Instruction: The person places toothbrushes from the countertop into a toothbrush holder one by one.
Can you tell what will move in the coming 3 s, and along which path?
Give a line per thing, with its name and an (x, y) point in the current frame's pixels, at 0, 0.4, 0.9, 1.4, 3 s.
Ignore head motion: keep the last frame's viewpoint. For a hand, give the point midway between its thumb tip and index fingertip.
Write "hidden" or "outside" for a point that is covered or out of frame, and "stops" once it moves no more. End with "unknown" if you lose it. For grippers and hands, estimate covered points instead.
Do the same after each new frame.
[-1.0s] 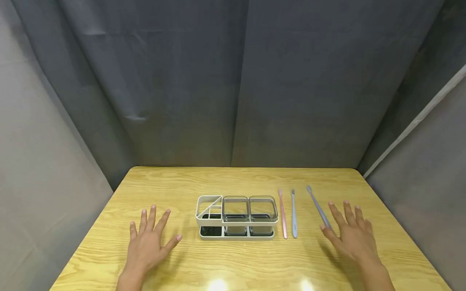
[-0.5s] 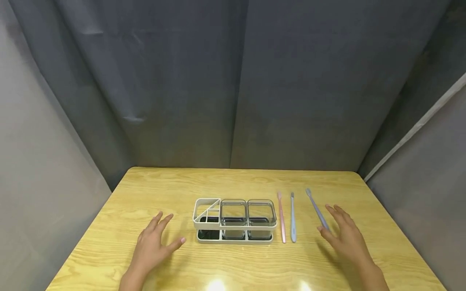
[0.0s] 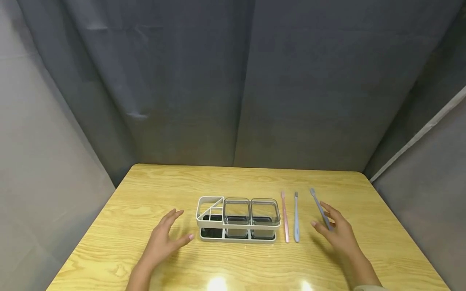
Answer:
left hand: (196, 220) (204, 216) (209, 211) stops
right hand: (321, 210) (315, 208) (309, 208) (305, 207) (300, 210)

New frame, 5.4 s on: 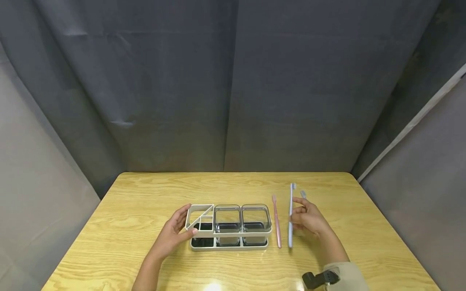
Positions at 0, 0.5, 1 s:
light blue toothbrush: (291, 215) (289, 210) (283, 204)
right hand: (296, 206) (294, 201) (287, 195)

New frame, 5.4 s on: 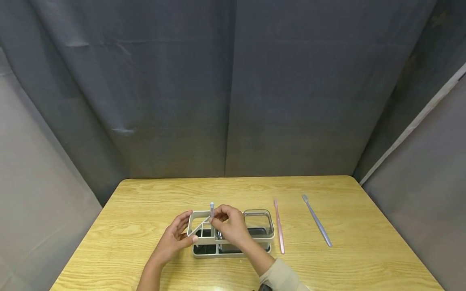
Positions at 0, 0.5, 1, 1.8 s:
right hand: (219, 217) (219, 217) (219, 217) (236, 206)

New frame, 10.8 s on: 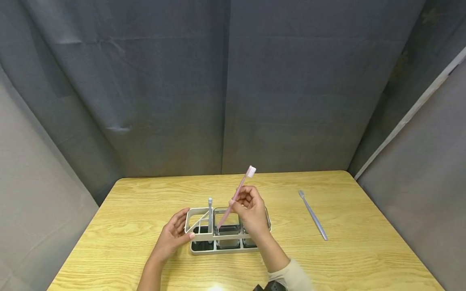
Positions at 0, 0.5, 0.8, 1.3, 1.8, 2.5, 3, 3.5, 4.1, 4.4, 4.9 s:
pink toothbrush: (235, 197) (228, 201) (225, 203) (219, 207) (214, 214) (211, 222) stops
right hand: (240, 196) (232, 200) (230, 201) (223, 207) (220, 214) (219, 220) (219, 220) (228, 211) (240, 212) (248, 213) (265, 209)

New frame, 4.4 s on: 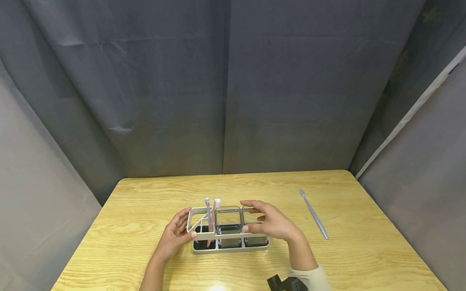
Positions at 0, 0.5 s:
right hand: (248, 213) (265, 209)

